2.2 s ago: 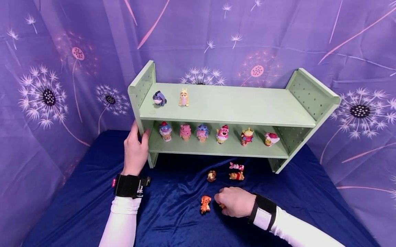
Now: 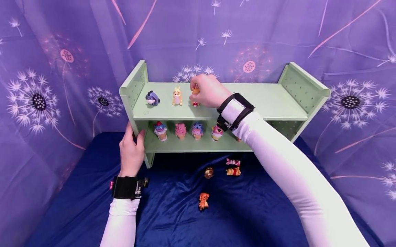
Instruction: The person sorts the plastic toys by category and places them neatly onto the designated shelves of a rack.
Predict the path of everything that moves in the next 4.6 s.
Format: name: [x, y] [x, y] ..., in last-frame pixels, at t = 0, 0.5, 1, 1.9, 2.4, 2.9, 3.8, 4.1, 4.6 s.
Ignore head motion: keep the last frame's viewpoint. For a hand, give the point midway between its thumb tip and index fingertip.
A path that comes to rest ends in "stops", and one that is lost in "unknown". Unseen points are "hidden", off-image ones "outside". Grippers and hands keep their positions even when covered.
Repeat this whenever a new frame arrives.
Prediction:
right hand: [194, 95] [186, 74] [181, 128] [188, 211] [194, 218] [200, 213] [204, 205] stops

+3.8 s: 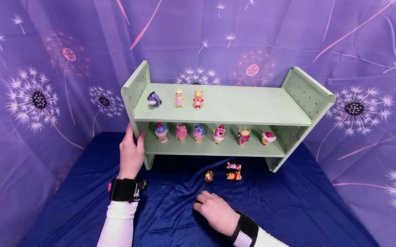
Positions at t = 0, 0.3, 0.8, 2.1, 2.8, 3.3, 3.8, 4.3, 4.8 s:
orange Tigger figurine: hidden hidden [200, 207] [219, 98] stops
right hand: [204, 209] [203, 208] [204, 210] [217, 95] [217, 98] [219, 86] [230, 115] [233, 171] [233, 177]

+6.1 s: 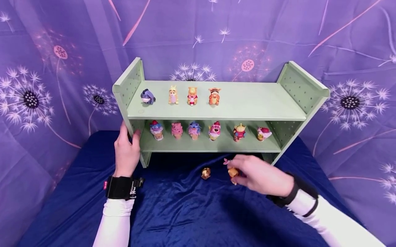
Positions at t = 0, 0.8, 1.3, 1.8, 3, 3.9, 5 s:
Winnie the Pooh figurine in plain red shirt: [233, 175] [233, 91] [235, 95] stops
right hand: [233, 176] [232, 91] [235, 93] [233, 90] [231, 120] [206, 170] [206, 182]

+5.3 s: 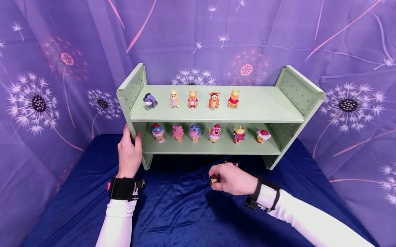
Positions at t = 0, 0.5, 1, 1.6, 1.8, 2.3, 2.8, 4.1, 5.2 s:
brown owl figurine: [214, 180] [241, 132] [258, 94] [257, 100] stops
right hand: [214, 183] [239, 133] [257, 95] [256, 100] [257, 100] [251, 91] [223, 152] [229, 171] [234, 175]

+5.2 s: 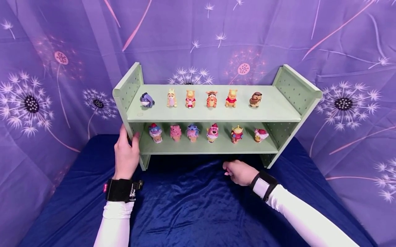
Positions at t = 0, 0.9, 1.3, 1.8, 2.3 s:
pink Piglet figurine: [227, 169] [253, 143] [283, 100] [278, 97] hidden
right hand: [232, 174] [252, 148] [279, 101] [280, 95] unknown

